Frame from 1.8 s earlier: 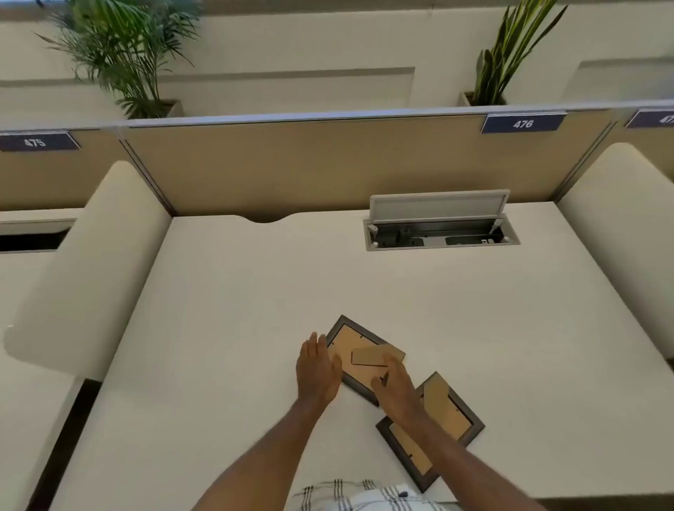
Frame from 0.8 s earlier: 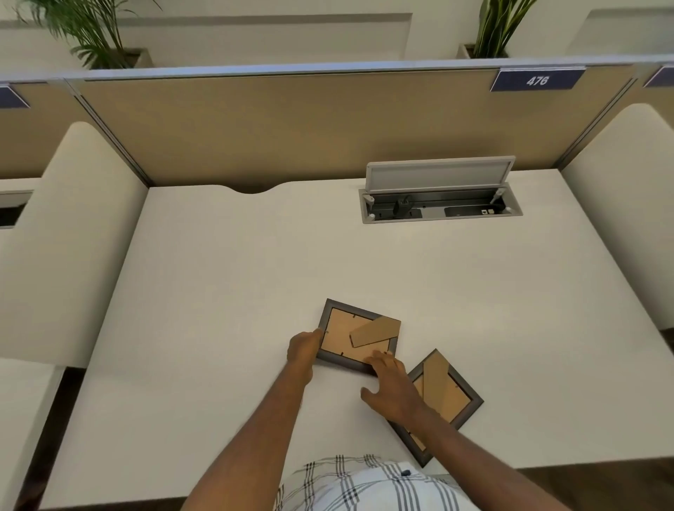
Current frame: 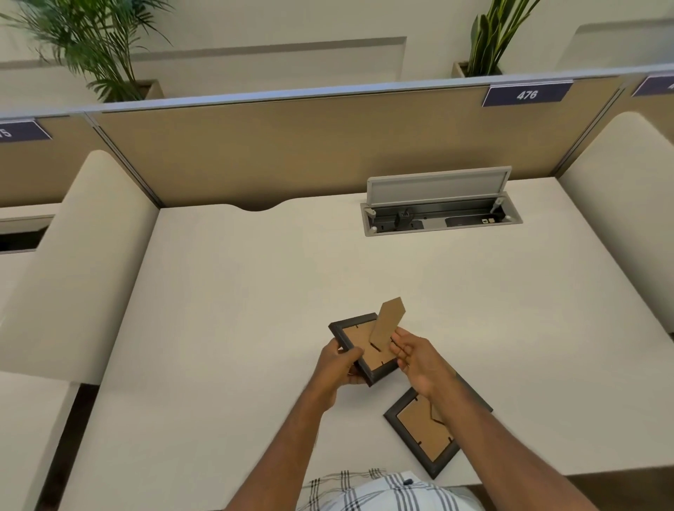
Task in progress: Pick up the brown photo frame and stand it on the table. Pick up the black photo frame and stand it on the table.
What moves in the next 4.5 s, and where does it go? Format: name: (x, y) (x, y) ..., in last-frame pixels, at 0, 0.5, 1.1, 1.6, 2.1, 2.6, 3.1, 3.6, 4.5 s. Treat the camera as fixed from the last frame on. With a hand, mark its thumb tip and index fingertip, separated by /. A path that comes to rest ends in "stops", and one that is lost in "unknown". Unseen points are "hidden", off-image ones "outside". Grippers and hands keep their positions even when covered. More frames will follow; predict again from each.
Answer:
brown photo frame: (369, 347) (361, 337) (361, 331) (354, 327) stops
black photo frame: (436, 419) (436, 419) (436, 419) (436, 419) (436, 419) (436, 419) (450, 412) (461, 395) (483, 392)
left hand: (364, 351)/(357, 341) (367, 324)/(368, 331) (324, 313)/(330, 332) (322, 306)/(334, 317) (321, 318)/(323, 326) (381, 384)/(383, 390) (410, 401)/(413, 404) (429, 388)/(432, 393) (440, 382)/(446, 385)
right hand: (395, 343)/(390, 332) (384, 370)/(370, 329) (382, 313)/(370, 316) (379, 305)/(364, 310) (396, 311)/(388, 312) (468, 384)/(467, 377) (471, 403)/(481, 393) (477, 404)/(474, 387) (514, 362)/(473, 378)

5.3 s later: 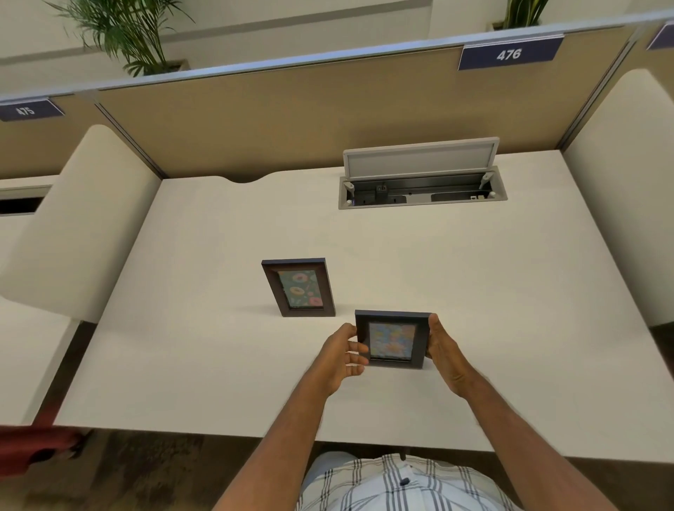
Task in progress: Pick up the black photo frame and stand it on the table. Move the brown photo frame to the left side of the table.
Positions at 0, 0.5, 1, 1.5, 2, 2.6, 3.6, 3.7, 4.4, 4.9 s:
brown photo frame: (300, 288) (300, 288) (300, 288) (300, 288) (300, 288) (288, 281) (202, 224) (199, 222) (193, 214) (192, 215)
left hand: (356, 331)/(365, 339) (360, 332)/(364, 333) (345, 331)/(346, 330) (284, 316)/(285, 312) (267, 289)/(264, 280) (255, 270)/(271, 275) (172, 213)/(186, 206) (170, 211)/(185, 206) (163, 207)/(176, 205) (226, 256)/(231, 255)
right hand: (430, 314)/(405, 319) (429, 309)/(406, 314) (439, 284)/(418, 288) (351, 248)/(349, 240) (308, 285)/(328, 272) (301, 285)/(300, 278) (223, 220)/(215, 222) (220, 219)/(212, 220) (210, 212)/(204, 212) (245, 233)/(247, 216)

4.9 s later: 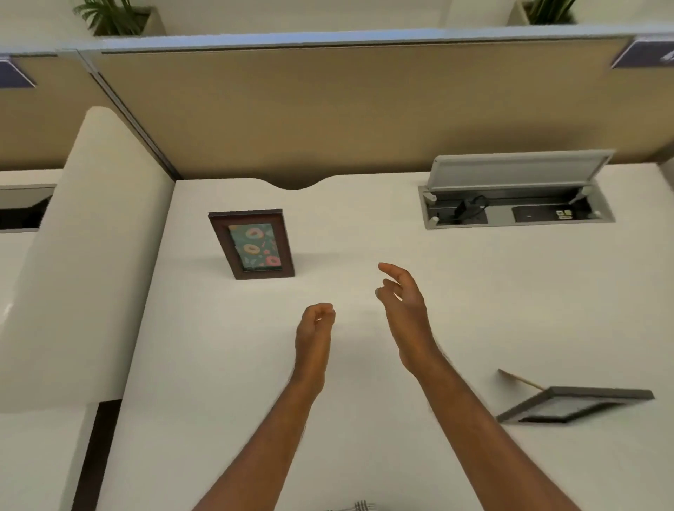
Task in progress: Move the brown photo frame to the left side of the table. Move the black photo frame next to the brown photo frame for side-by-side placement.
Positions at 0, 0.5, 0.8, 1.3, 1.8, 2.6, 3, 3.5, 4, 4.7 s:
black photo frame: (574, 406) (574, 406) (578, 411) (475, 365) (351, 279) (323, 244) stops
left hand: (331, 313)/(336, 309) (566, 419)/(537, 382) (565, 412)/(557, 407) (451, 351)/(443, 353) (310, 280)/(314, 281) (221, 245)/(233, 241) stops
right hand: (380, 291)/(378, 265) (612, 373)/(631, 356) (635, 395)/(614, 394) (535, 345)/(491, 343) (388, 246)/(364, 257) (346, 211)/(331, 224) (348, 211)/(332, 223) (350, 213)/(333, 222) (350, 211)/(331, 220) (351, 210)/(337, 216)

